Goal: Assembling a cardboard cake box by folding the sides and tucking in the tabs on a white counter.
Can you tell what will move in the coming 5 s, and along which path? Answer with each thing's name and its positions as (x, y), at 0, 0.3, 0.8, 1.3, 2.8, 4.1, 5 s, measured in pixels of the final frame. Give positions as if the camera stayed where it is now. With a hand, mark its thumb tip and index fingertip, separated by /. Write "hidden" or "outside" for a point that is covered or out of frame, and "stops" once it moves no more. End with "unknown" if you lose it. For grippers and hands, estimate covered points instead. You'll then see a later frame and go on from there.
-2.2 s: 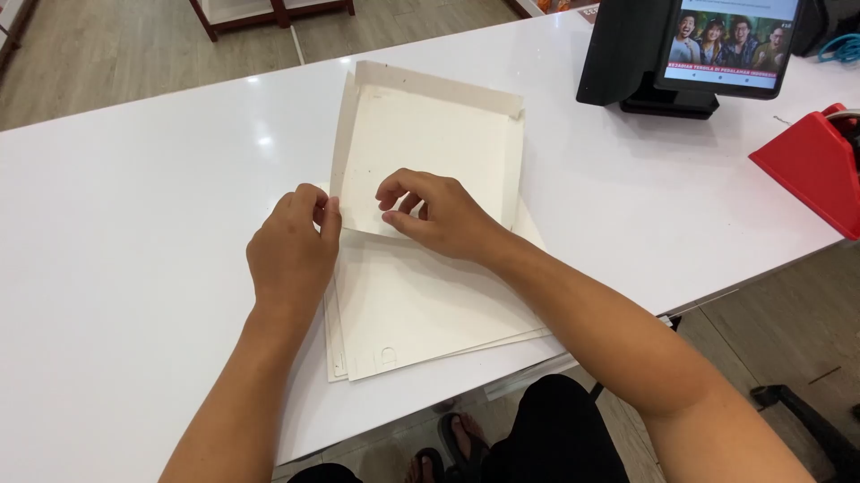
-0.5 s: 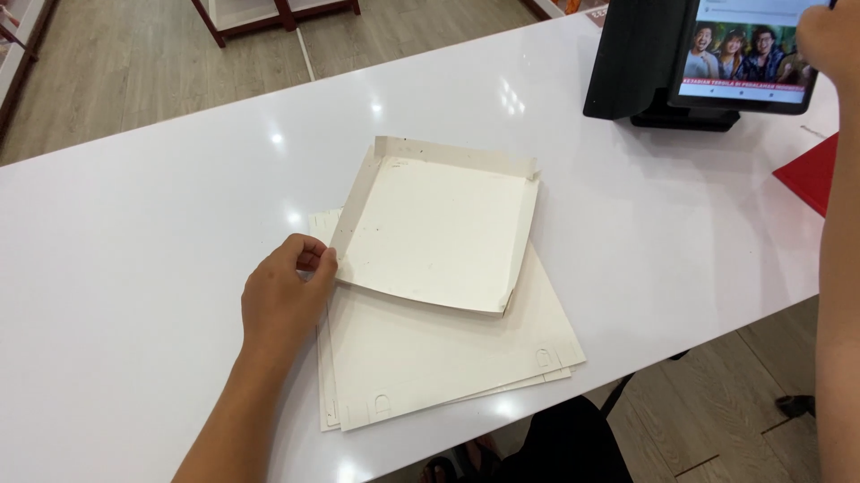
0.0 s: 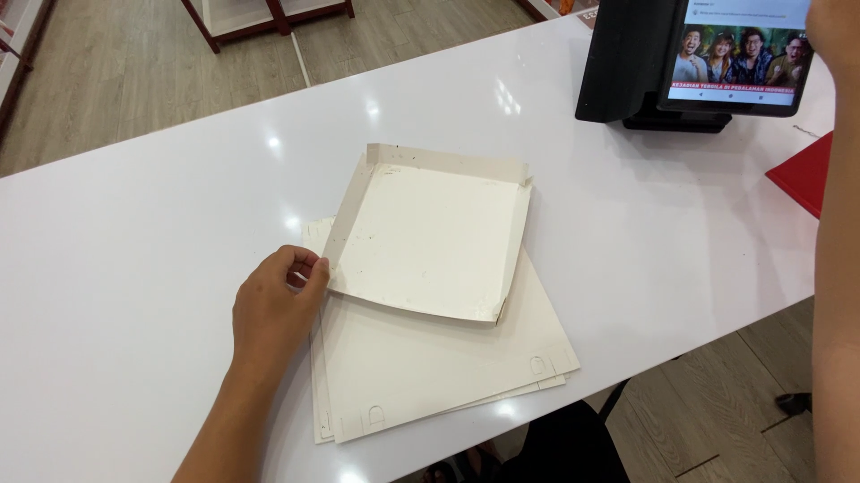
white cardboard cake box tray: (430, 233) (431, 232) (408, 214) (340, 145) (450, 141) (464, 169) (420, 164)
left hand: (323, 268)/(319, 270) (325, 267)/(318, 269) (293, 253)/(305, 267) (203, 226)/(210, 230) (312, 247)/(307, 253) (309, 278)/(299, 280) (309, 277)/(315, 297)

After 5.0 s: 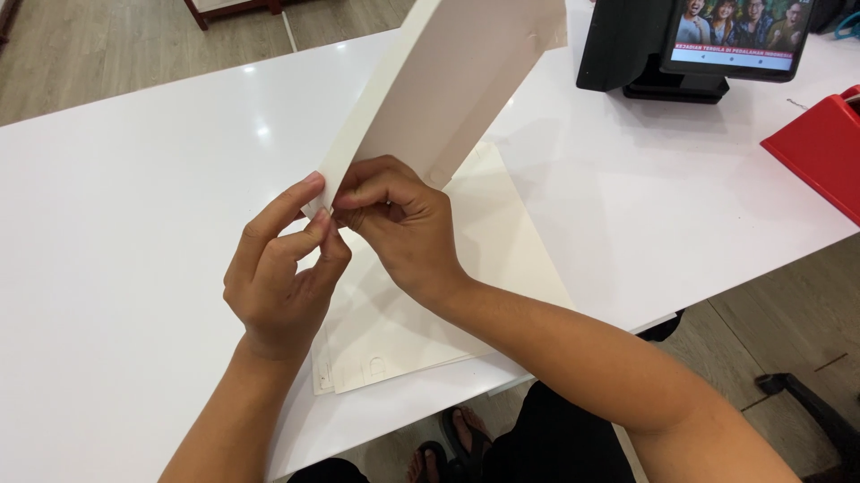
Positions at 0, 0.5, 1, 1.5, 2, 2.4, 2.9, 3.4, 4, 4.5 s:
white cardboard cake box tray: (437, 94) (356, 89) (274, 112) (341, 98) (306, 95) (313, 117) (288, 167) (304, 168) (337, 165) (256, 125)
left hand: (321, 210)/(328, 228) (237, 219)/(276, 162) (341, 208)/(272, 145) (349, 226)/(306, 157) (353, 214)/(298, 145) (222, 166)/(152, 156) (143, 174)/(128, 148) (148, 165)/(156, 156) (189, 160)/(183, 156) (143, 173)/(91, 155)
right hand: (337, 204)/(337, 199) (335, 186)/(346, 144) (335, 198)/(330, 175) (334, 215)/(337, 211) (335, 198)/(335, 196) (361, 209)/(346, 206) (345, 186)/(330, 185) (340, 193)/(319, 186) (332, 207)/(312, 198) (337, 200)/(317, 193)

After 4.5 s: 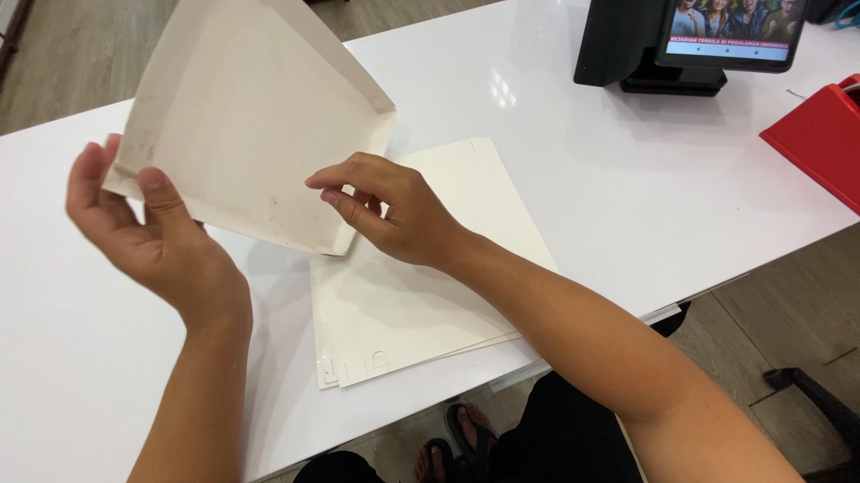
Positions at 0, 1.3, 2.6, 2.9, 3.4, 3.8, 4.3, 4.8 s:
white cardboard cake box tray: (253, 123) (320, 145) (329, 130) (357, 137) (354, 130) (338, 118) (363, 134) (330, 118)
left hand: (146, 171)/(96, 155) (287, 201)/(284, 188) (305, 193)/(299, 191) (295, 188)/(285, 192) (303, 190)/(288, 191) (302, 191)/(300, 189) (305, 191)/(296, 194) (307, 189)/(296, 194)
right hand: (333, 196)/(313, 189) (331, 197)/(339, 188) (328, 187)/(332, 179) (323, 204)/(324, 193) (319, 199)/(322, 186) (328, 188)/(333, 181) (326, 203)/(326, 195) (328, 191)/(328, 189)

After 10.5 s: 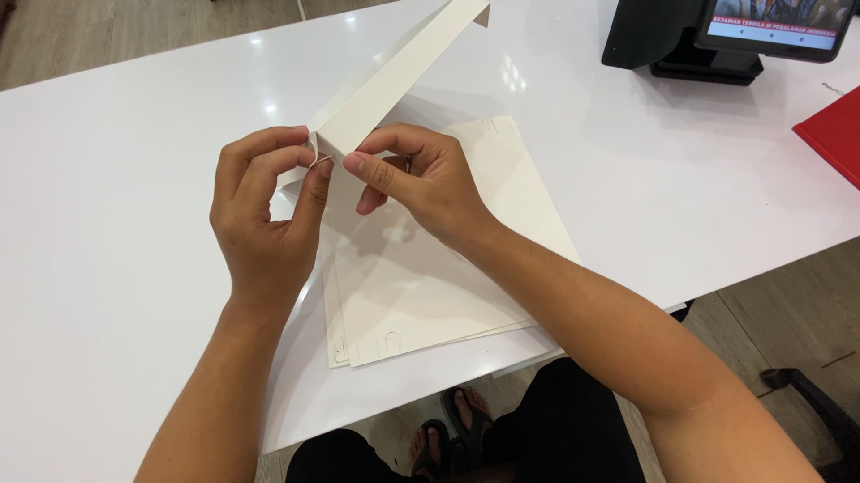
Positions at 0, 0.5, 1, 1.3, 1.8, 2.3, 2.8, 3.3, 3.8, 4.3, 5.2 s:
white cardboard cake box tray: (379, 87) (372, 79) (379, 84) (380, 85) (381, 83) (380, 84) (381, 83) (391, 97) (403, 112) (406, 99) (420, 89)
left hand: (324, 157)/(316, 162) (326, 158)/(317, 161) (326, 157)/(317, 160) (326, 158)/(317, 161) (328, 157)/(319, 160) (327, 159)/(318, 162) (327, 159)/(318, 162) (324, 158)/(318, 164) (320, 163)/(312, 165) (317, 158)/(306, 157) (347, 178)/(330, 136)
right hand: (357, 158)/(351, 161) (359, 155)/(354, 154) (358, 156)/(354, 156) (356, 156)/(352, 157) (357, 157)/(353, 158) (357, 159)/(353, 159) (357, 156)/(354, 158) (351, 165)/(348, 167) (339, 186)/(336, 177) (348, 173)/(337, 162) (364, 153)/(360, 146)

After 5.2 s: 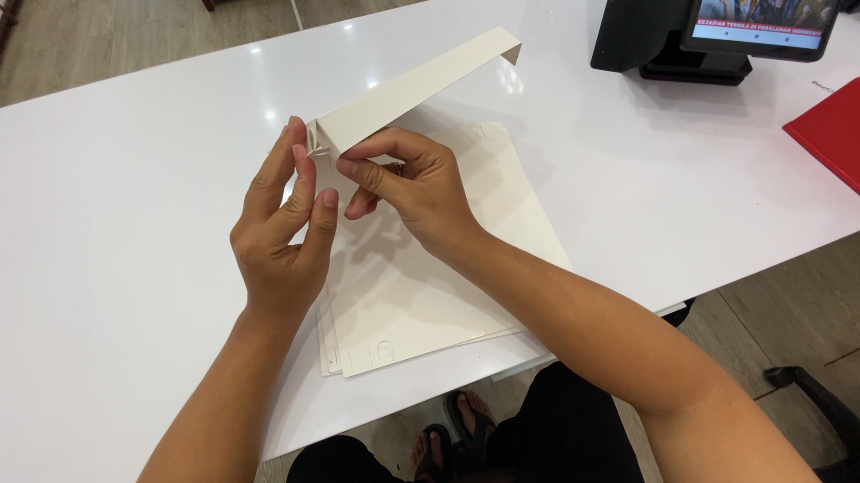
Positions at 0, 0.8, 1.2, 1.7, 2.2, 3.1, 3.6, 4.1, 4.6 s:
white cardboard cake box tray: (400, 99) (337, 99) (369, 116) (376, 103) (386, 103) (444, 76) (440, 78) (468, 133) (471, 137)
left hand: (331, 188)/(311, 148) (315, 176)/(305, 178) (301, 174)/(297, 177) (306, 174)/(303, 174) (320, 188)/(318, 184) (331, 179)/(329, 176) (326, 181)/(329, 173) (321, 175)/(302, 177) (330, 177)/(319, 173)
right hand: (347, 163)/(343, 156) (344, 165)/(339, 164) (332, 192)/(325, 181) (338, 181)/(334, 167) (351, 176)/(352, 169) (349, 168)/(325, 175) (352, 166)/(324, 179) (350, 182)/(327, 183) (322, 170)/(314, 161)

